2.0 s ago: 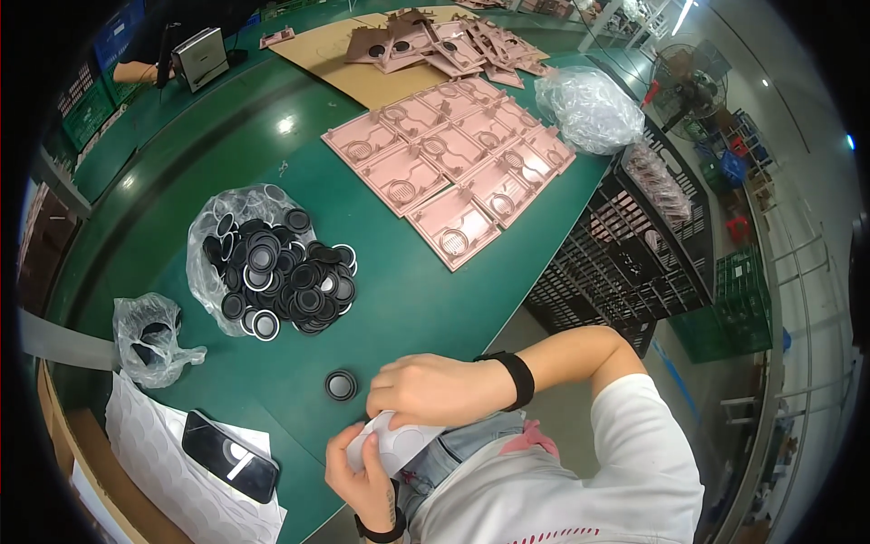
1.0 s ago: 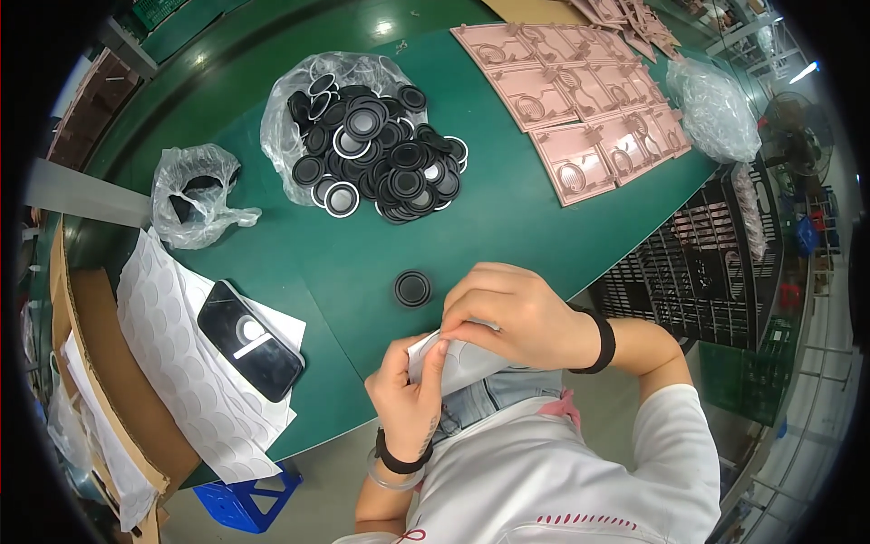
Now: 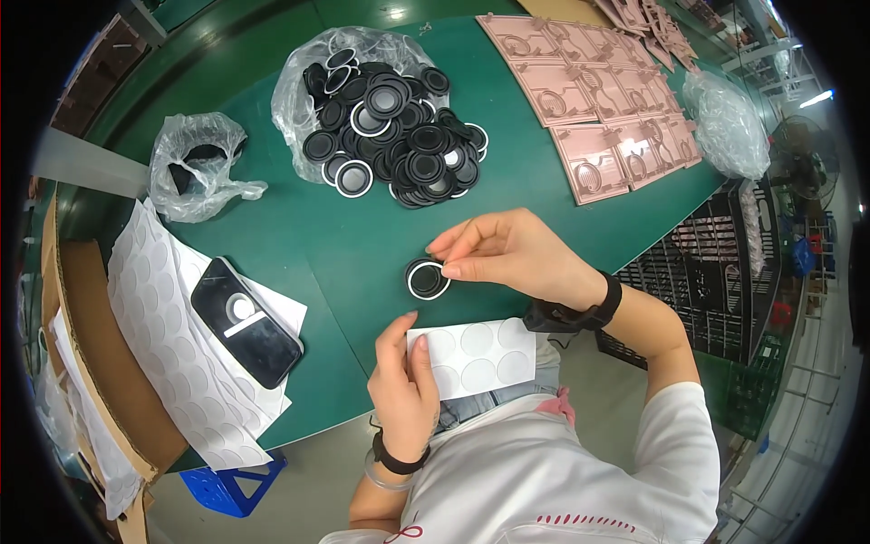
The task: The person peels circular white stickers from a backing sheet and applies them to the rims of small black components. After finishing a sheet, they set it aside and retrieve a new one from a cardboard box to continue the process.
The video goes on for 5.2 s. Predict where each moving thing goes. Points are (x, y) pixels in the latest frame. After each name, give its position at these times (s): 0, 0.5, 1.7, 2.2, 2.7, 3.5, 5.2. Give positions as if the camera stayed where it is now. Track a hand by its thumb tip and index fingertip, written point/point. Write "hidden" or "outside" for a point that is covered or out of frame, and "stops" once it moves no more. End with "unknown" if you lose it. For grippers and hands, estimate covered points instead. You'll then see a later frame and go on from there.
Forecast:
white sticker backing sheet: (473, 356) (477, 357) (486, 359) (487, 361) (483, 368) (483, 367) (499, 371)
left hand: (419, 341)/(409, 317) (420, 336)/(415, 304) (424, 324)/(405, 281) (427, 325)/(399, 280) (425, 337)/(422, 315) (426, 331)/(425, 297) (478, 364)/(478, 345)
right hand: (451, 269)/(451, 264) (445, 272)/(445, 267) (433, 297)/(419, 259) (444, 303)/(435, 276) (445, 290)/(445, 279) (446, 289)/(444, 278) (515, 354)/(521, 336)

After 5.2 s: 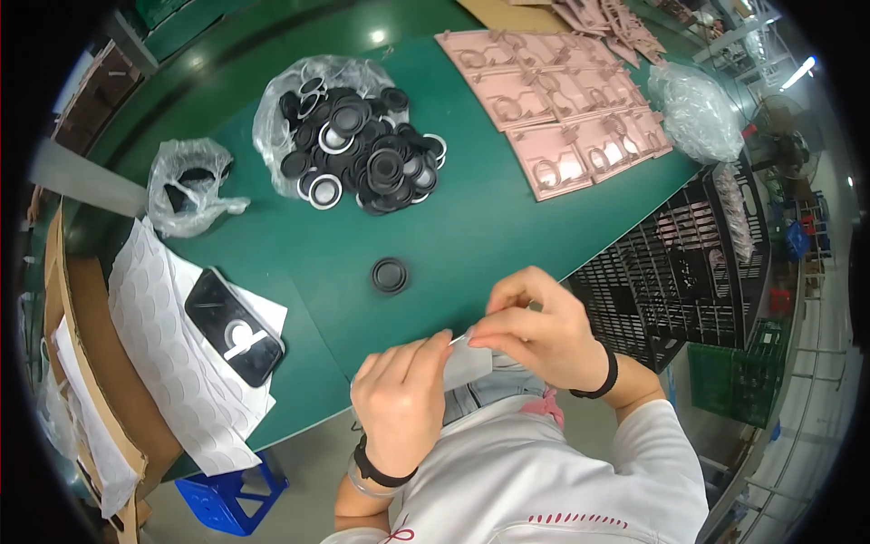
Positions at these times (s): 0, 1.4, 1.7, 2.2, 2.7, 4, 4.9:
white sticker backing sheet: (465, 362) (429, 359) (446, 358) (441, 355) (443, 354) (436, 372) (423, 450)
white ring sticker: hidden hidden (413, 283) (392, 283) stops
left hand: (446, 357)/(443, 338) (405, 350)/(403, 349) (413, 343)/(410, 325) (414, 349)/(394, 311) (415, 347)/(391, 302) (409, 352)/(374, 316) outside
right hand: (479, 344)/(481, 325) (475, 393)/(481, 387) (435, 277)/(436, 267) (404, 273)/(406, 267) (409, 282)/(404, 264) (402, 296)/(384, 268) (407, 305)/(395, 288)

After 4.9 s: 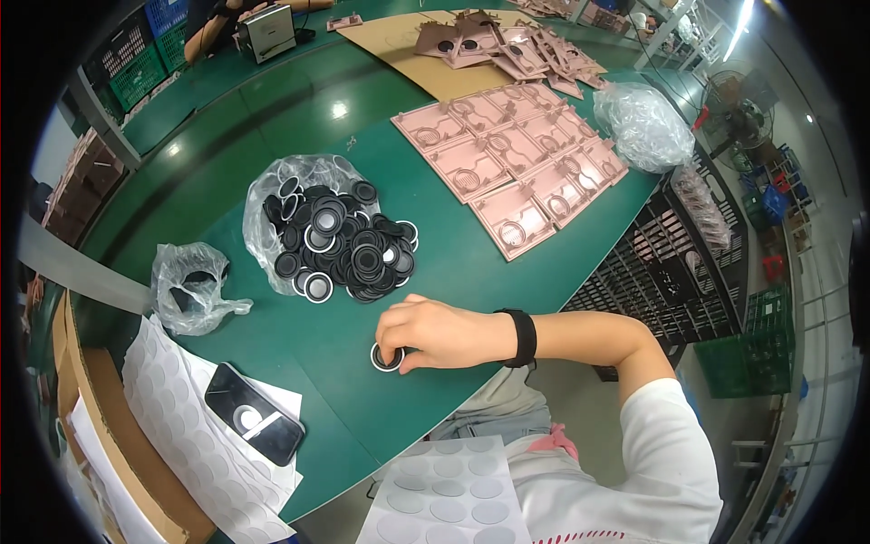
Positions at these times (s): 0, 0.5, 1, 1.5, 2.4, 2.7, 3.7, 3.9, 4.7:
white sticker backing sheet: (442, 496) (452, 487) (466, 441) (460, 433) (457, 432) (453, 430) (431, 416) (431, 417) (444, 409)
round black component: (387, 355) (384, 355) (385, 355) (385, 356) (354, 282) stops
white ring sticker: (387, 355) (383, 355) (384, 355) (385, 356) (354, 282) stops
left hand: outside outside (417, 423)/(408, 401) (422, 406)/(397, 369) (409, 408)/(395, 389) (411, 408)/(391, 386) unknown
right hand: (407, 375)/(394, 362) (405, 367)/(403, 359) (407, 364)/(405, 357) (399, 361)/(397, 350) (384, 283)/(382, 269) (440, 421)/(428, 395) (433, 394)/(432, 385) (432, 394)/(429, 384) (400, 348)/(401, 341)

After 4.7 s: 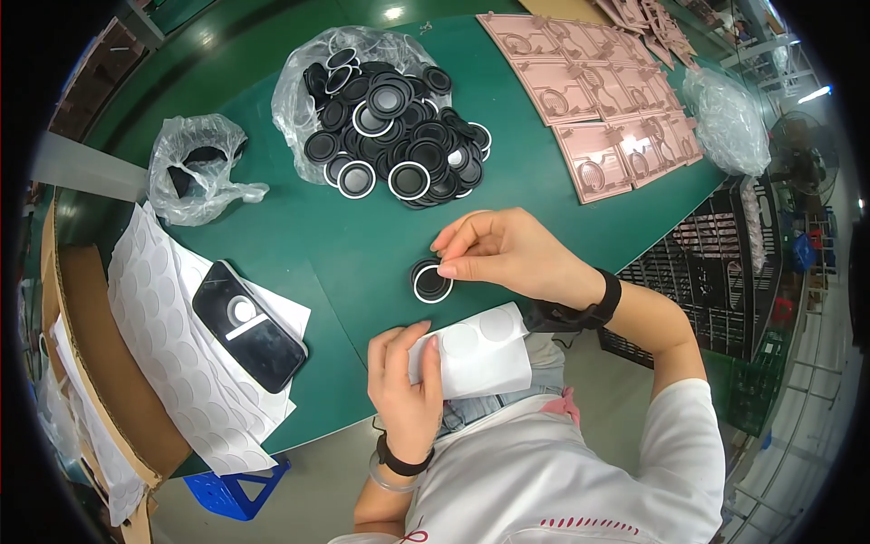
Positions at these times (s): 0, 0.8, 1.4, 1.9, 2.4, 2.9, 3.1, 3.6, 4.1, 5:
round black component: (430, 279) (430, 279) (430, 279) (429, 280) (427, 278) (424, 162) (421, 149) stops
left hand: (430, 343)/(422, 325) (429, 339)/(421, 306) (434, 335)/(415, 286) (431, 330)/(408, 290) (431, 336)/(432, 309) (430, 338)/(418, 308) (428, 349)/(403, 315) (438, 345)/(426, 330) (440, 345)/(430, 344) (414, 334)/(424, 345)
right hand: (445, 273)/(446, 265) (445, 279)/(441, 261) (442, 297)/(426, 254) (447, 303)/(427, 268) (448, 288)/(448, 277) (444, 160)/(441, 148) (456, 166)/(453, 126) (474, 321)/(465, 300) (461, 318)/(464, 307) (498, 409)/(486, 394)

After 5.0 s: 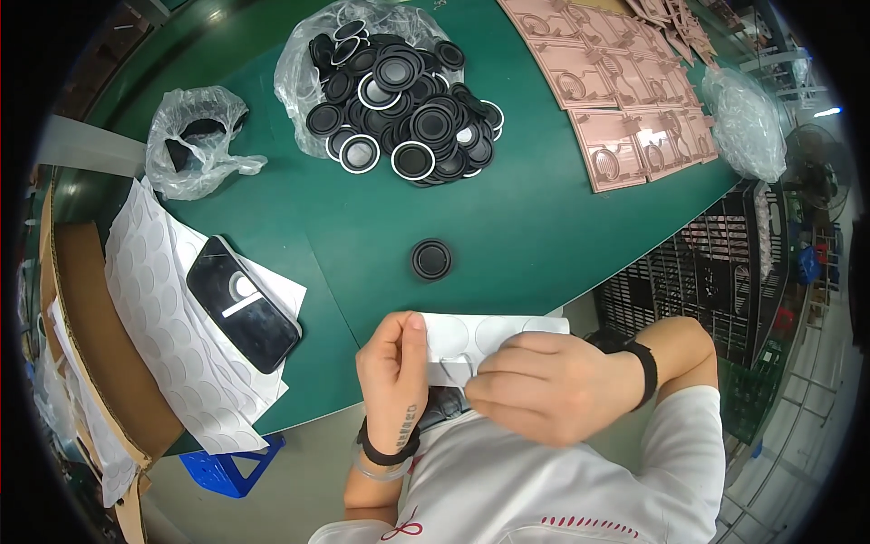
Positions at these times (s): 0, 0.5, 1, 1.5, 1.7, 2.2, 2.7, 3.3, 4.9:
white sticker backing sheet: (476, 343) (491, 352) (492, 350) (493, 352) (493, 352) (494, 351) (493, 349) (496, 355) (478, 352)
round black component: (431, 258) (431, 258) (431, 258) (431, 258) (431, 258) (431, 258) (430, 260) (430, 260) (389, 116)
white ring sticker: (455, 373) (432, 264) (433, 261) (433, 261) (432, 261) (431, 260) (432, 262) (431, 260) hidden
left hand: (414, 317)/(424, 329) (429, 323)/(424, 306) (429, 319)/(428, 286) (430, 318)/(427, 286) (429, 319)/(427, 285) (430, 321)/(420, 276) (429, 312)/(404, 257) (438, 322)/(416, 272) (404, 327)/(398, 302)
right hand: (497, 401)/(486, 385) (456, 256)/(457, 253) (456, 255)/(456, 249) (458, 260)/(454, 245) (458, 262)/(454, 246) (455, 268)/(448, 229) (448, 283)/(422, 242) (450, 279)/(420, 245) (530, 315)/(513, 305)

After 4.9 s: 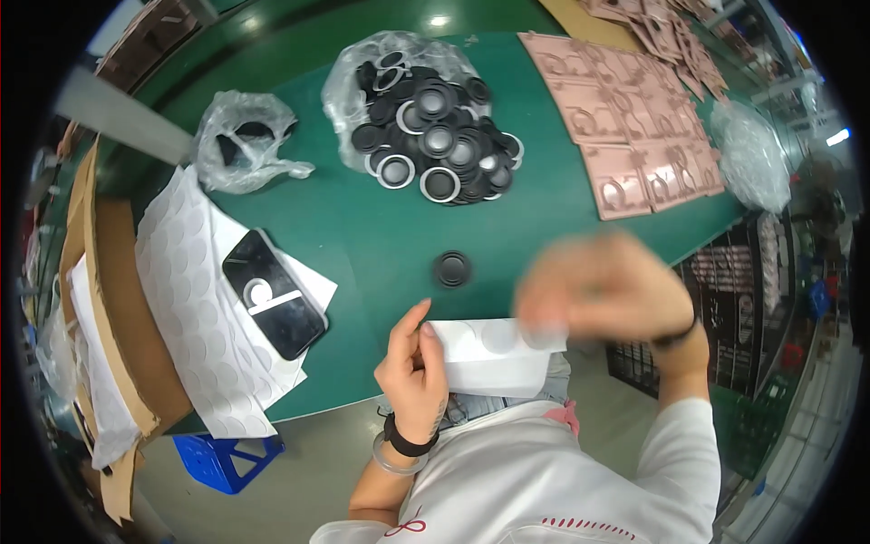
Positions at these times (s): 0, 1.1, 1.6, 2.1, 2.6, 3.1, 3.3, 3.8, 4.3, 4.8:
white sticker backing sheet: (492, 356) (662, 417) (529, 381) (200, 314) (193, 324) stops
white sheet of ring stickers: hidden (94, 345) (94, 345) (94, 345) (94, 345) (94, 345) (94, 345) (90, 333) hidden outside
left hand: (427, 330)/(424, 306) (510, 419)/(569, 390) (411, 419)/(412, 407) (234, 409)/(240, 397) (139, 451)/(155, 453) (111, 357)/(113, 338) (127, 337)/(123, 337) (90, 358)/(93, 358) unknown
right hand: (542, 317)/(528, 310) (678, 370)/(677, 326) (648, 325)/(648, 290) (553, 310)/(539, 273) (510, 299)/(500, 277) (498, 315)/(490, 306) (494, 315)/(487, 306) unknown

